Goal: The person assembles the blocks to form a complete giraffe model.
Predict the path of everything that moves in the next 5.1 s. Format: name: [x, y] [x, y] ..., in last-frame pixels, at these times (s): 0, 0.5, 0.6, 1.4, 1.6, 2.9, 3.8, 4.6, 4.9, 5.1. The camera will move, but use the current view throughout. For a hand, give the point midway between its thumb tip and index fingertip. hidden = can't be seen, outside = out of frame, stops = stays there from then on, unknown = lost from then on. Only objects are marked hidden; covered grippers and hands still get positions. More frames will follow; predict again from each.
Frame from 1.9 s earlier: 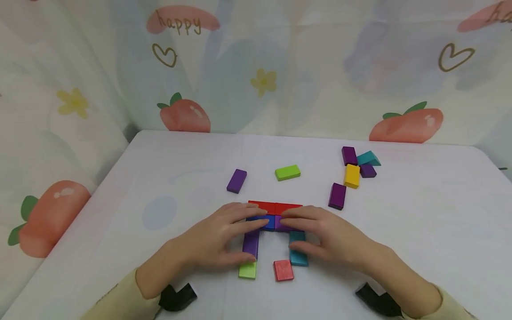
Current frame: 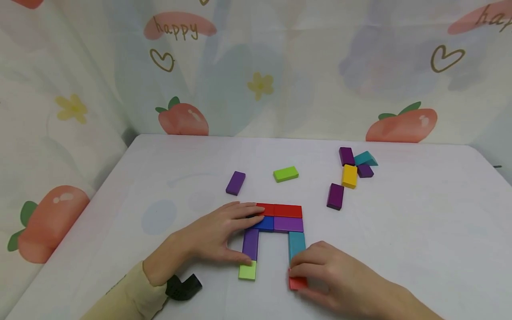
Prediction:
dark purple rectangular block: [335, 196] [335, 196] [335, 196] [335, 196] [335, 196] [335, 196] [313, 215] stops
right hand: [298, 284] [302, 287] [302, 286] [303, 280] [305, 269] [342, 196] [319, 217] [318, 210] [316, 190] [311, 183]

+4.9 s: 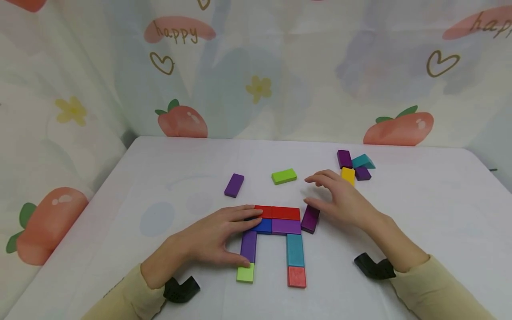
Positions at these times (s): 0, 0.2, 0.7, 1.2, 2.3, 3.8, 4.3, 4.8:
lime green rectangular block: [284, 176] [284, 176] [284, 176] [283, 176] [301, 176] [317, 195] stops
right hand: [314, 192] [309, 186] [294, 177] [289, 177] [305, 178] [321, 194] [331, 180] [347, 173]

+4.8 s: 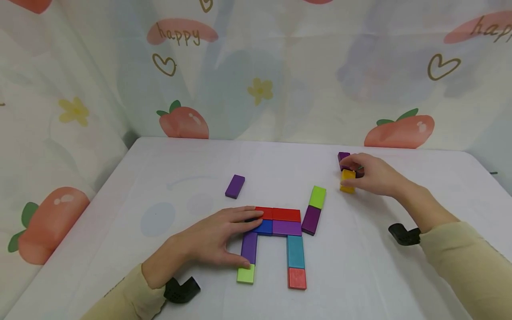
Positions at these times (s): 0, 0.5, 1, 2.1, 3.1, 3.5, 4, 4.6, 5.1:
yellow rectangular block: [348, 180] [347, 180] [335, 176] [322, 176] stops
right hand: [348, 175] [353, 180] [341, 175] [329, 174] [329, 176] [330, 176] [344, 162] [351, 160] [349, 159]

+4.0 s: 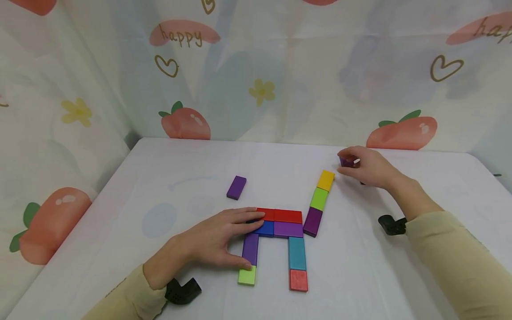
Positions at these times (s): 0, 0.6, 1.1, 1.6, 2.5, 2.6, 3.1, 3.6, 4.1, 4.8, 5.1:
dark purple rectangular block: [346, 162] [346, 162] [345, 160] [335, 161] [332, 163] stops
small purple square block: [365, 180] [365, 180] [365, 180] [365, 180] [365, 180] [365, 180] [365, 180] [365, 177] [362, 182] [361, 180] [351, 159]
right hand: [346, 163] [353, 162] [350, 160] [341, 161] [338, 162] [339, 162] [356, 161] [371, 173] [369, 174] [367, 180] [359, 160]

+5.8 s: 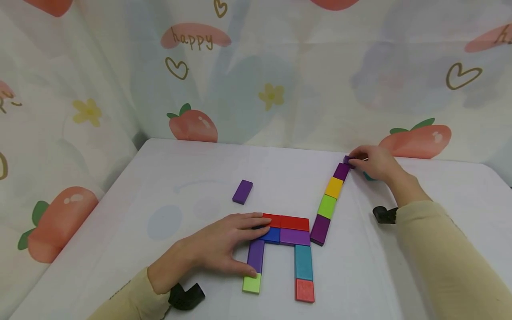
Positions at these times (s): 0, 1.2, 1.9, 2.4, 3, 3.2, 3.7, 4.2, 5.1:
right hand: [358, 159] [368, 158] [382, 172] [382, 172] [372, 166] [372, 166] [369, 172] [319, 217] unknown

